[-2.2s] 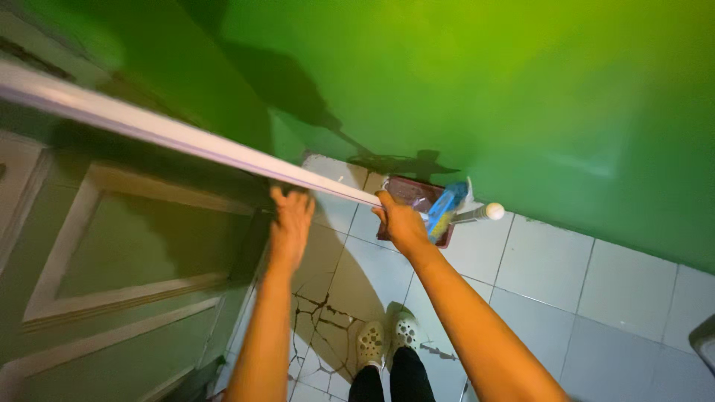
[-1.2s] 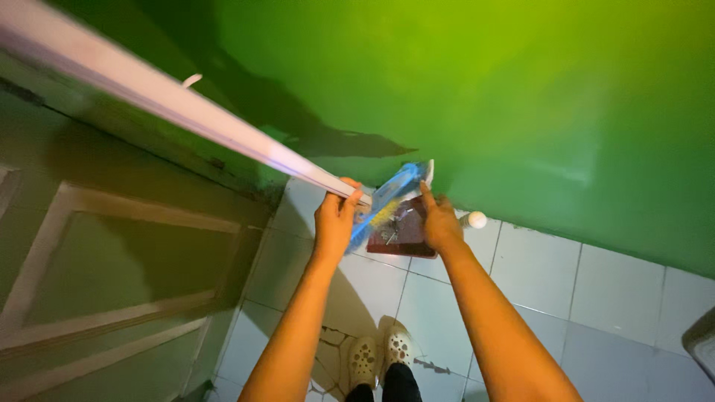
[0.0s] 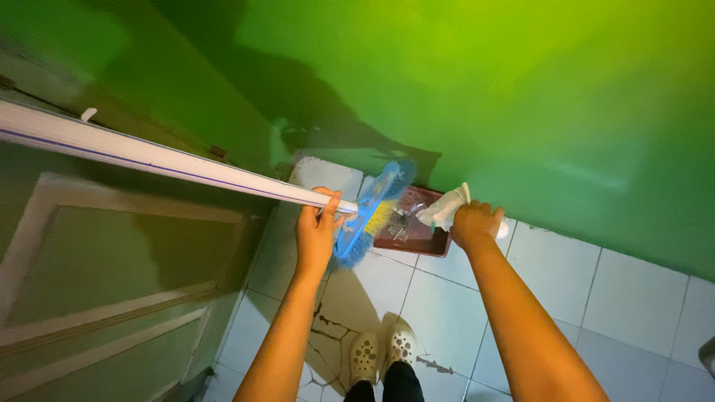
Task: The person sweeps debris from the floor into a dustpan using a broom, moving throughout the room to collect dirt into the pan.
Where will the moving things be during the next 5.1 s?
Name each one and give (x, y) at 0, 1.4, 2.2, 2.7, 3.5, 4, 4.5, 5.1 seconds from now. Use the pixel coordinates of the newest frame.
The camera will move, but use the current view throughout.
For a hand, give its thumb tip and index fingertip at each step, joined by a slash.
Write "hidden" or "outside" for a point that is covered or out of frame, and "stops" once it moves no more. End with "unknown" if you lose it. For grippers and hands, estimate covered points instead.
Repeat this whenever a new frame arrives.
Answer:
blue broom with long white handle: (318, 200) (297, 157) (366, 197) (435, 210) (432, 205) (409, 207) (377, 196) (541, 242)
dark red dustpan with upright handle: (413, 223) (413, 223) (413, 223) (430, 227) (463, 233) (458, 240) stops
crumpled white wrapper: (445, 208) (475, 238) stops
left hand: (335, 202)/(335, 196) (342, 210)/(323, 192) (377, 210)/(364, 184) (459, 209)/(453, 173) (454, 203)/(450, 174) (409, 205)/(403, 177) (397, 194)/(386, 148) (515, 233)/(528, 173)
right hand: (456, 230)/(466, 213) (262, 162)/(265, 124) (467, 223)/(481, 195) (481, 240)/(491, 209) (545, 245)/(556, 233) (541, 57)/(528, 52) (420, 177)/(419, 216) outside

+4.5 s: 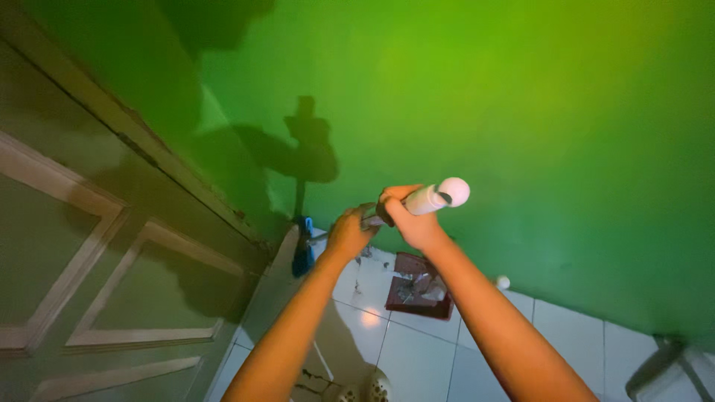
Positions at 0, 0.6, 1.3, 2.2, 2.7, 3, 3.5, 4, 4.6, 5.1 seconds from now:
blue broom with long white handle: (369, 220) (434, 228) (450, 236) (459, 239) (468, 216) (447, 209) (473, 214) (474, 210) (499, 216) (500, 229)
left hand: (377, 227)/(370, 203) (434, 238)/(437, 211) (450, 243)/(451, 222) (460, 245)/(459, 228) (476, 239)/(472, 183) (443, 223)/(445, 205) (470, 229)/(470, 205) (470, 220)/(463, 203) (491, 228)/(484, 205) (489, 241)/(496, 212)
right hand: (388, 201)/(388, 216) (464, 175)/(461, 198) (479, 180)/(476, 205) (482, 192)/(480, 213) (515, 111)/(535, 143) (490, 116)/(503, 143) (512, 140)/(506, 164) (537, 123)/(531, 150) (552, 144)/(547, 162) (557, 164)/(549, 184)

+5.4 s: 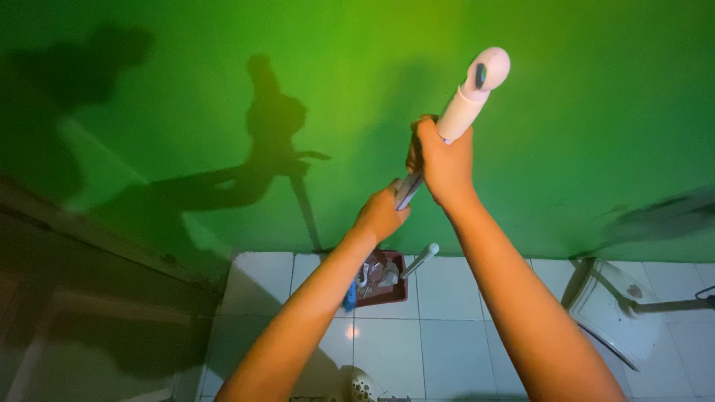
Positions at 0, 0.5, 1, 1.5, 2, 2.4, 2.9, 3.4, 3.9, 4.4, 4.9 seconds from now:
blue broom with long white handle: (404, 194) (348, 199) (279, 234) (270, 289) (291, 280) (303, 288) (314, 301) (327, 310) (349, 315) (378, 310) (356, 299)
dark red dustpan with upright handle: (380, 278) (380, 278) (380, 278) (381, 270) (382, 268) (381, 267) (383, 270) (411, 278) stops
left hand: (406, 207)/(401, 181) (355, 201)/(349, 195) (297, 225)/(294, 235) (279, 271)/(279, 282) (297, 267)/(295, 271) (296, 281)/(310, 282) (319, 289)/(318, 294) (337, 297)/(334, 303) (357, 300)/(357, 304) (389, 299)/(386, 303) (360, 267)/(364, 295)
right hand: (419, 120)/(420, 139) (387, 195)/(390, 170) (433, 254)/(447, 240) (436, 251)/(446, 241) (431, 244)/(446, 236) (427, 248)/(438, 248) (429, 259)/(441, 270) (446, 264)/(458, 267) (438, 268)/(456, 270) (438, 269)/(455, 272) (455, 271)/(471, 273)

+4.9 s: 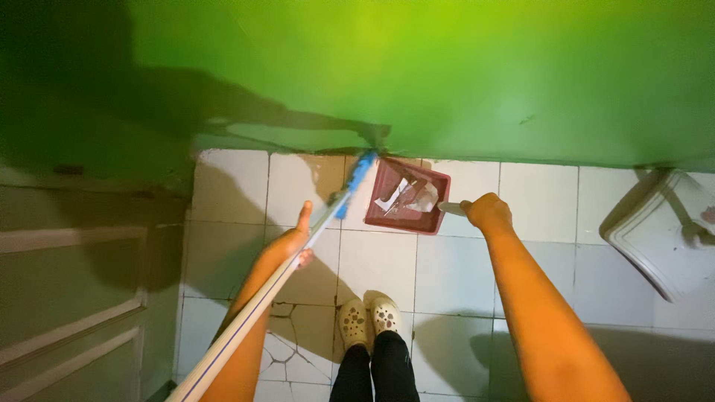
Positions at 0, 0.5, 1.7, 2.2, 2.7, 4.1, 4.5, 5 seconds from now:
blue broom with long white handle: (299, 251) (308, 246) (364, 244) (310, 253) (294, 263) (212, 316) (302, 230) (470, 254)
dark red dustpan with upright handle: (407, 197) (431, 201) (431, 200) (434, 210) (421, 227) (300, 317) stops
left hand: (308, 205)/(314, 244) (316, 207)/(311, 238) (384, 217)/(372, 247) (329, 216)/(324, 242) (310, 218)/(304, 255) (193, 259)/(242, 264) (251, 210)/(305, 209) (369, 262)/(343, 227)
right hand: (460, 203)/(484, 206) (471, 208)/(495, 211) (492, 194)/(521, 216) (513, 213)/(522, 247) (478, 263)/(481, 278) (203, 336)/(184, 292) (293, 241)/(288, 224) (457, 255)/(439, 249)

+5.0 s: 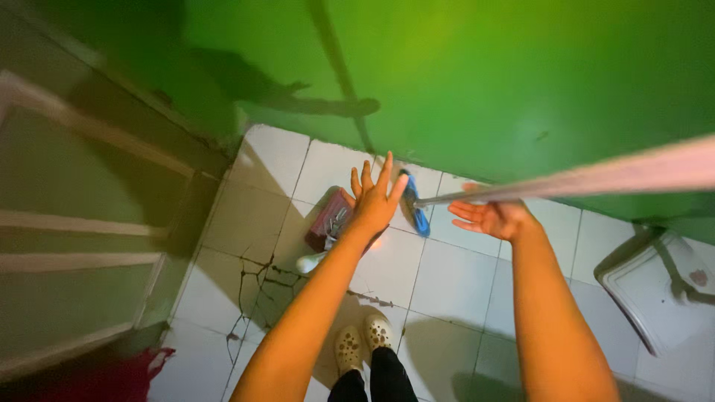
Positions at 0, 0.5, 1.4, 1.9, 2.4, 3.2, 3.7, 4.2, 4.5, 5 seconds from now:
blue broom with long white handle: (486, 194) (464, 190) (412, 188) (459, 230) (466, 223) (467, 243) (411, 242) (464, 256) (437, 213) (209, 175)
dark red dustpan with upright handle: (334, 221) (338, 223) (338, 220) (344, 224) (339, 236) (331, 242) (328, 242) stops
left hand: (406, 181)/(389, 156) (361, 219)/(330, 179) (331, 248)/(305, 214) (321, 264)/(316, 228) (304, 274)/(312, 241) (287, 284)/(290, 252) (307, 280)/(287, 241) (383, 293)/(364, 232) (430, 303)/(407, 216) (217, 198)/(193, 189)
right hand: (476, 194)/(461, 189) (454, 185)/(459, 192) (392, 177)/(399, 183) (438, 213)/(447, 224) (450, 197)/(453, 211) (442, 220)/(456, 244) (387, 223)/(393, 234) (435, 233)/(445, 253) (416, 166)/(424, 185) (223, 91)/(229, 103)

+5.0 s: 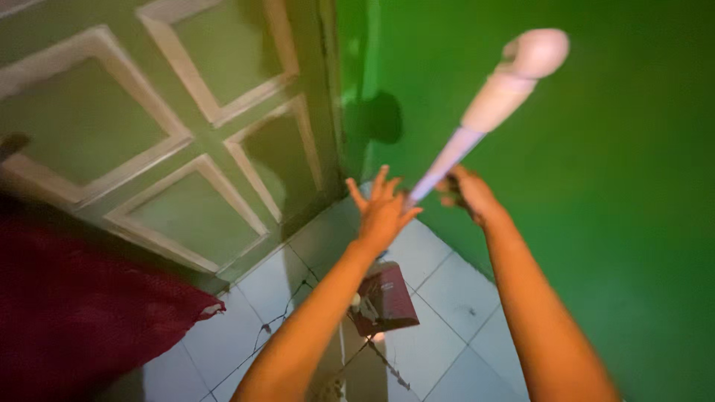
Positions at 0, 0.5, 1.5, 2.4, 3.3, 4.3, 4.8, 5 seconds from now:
blue broom with long white handle: (413, 199) (306, 157) (411, 108) (413, 139) (451, 137) (516, 190) (423, 172) (452, 179)
left hand: (420, 212)/(405, 201) (327, 172)/(307, 158) (419, 137)/(425, 103) (414, 161)/(424, 132) (454, 165)/(463, 126) (511, 212)/(530, 175) (418, 188)/(423, 157) (441, 201)/(454, 170)
right hand: (451, 164)/(438, 169) (320, 64)/(328, 83) (458, 40)/(455, 54) (456, 87)/(449, 98) (504, 65)/(500, 83) (591, 131)/(586, 144) (456, 137)/(451, 154) (487, 141)/(484, 156)

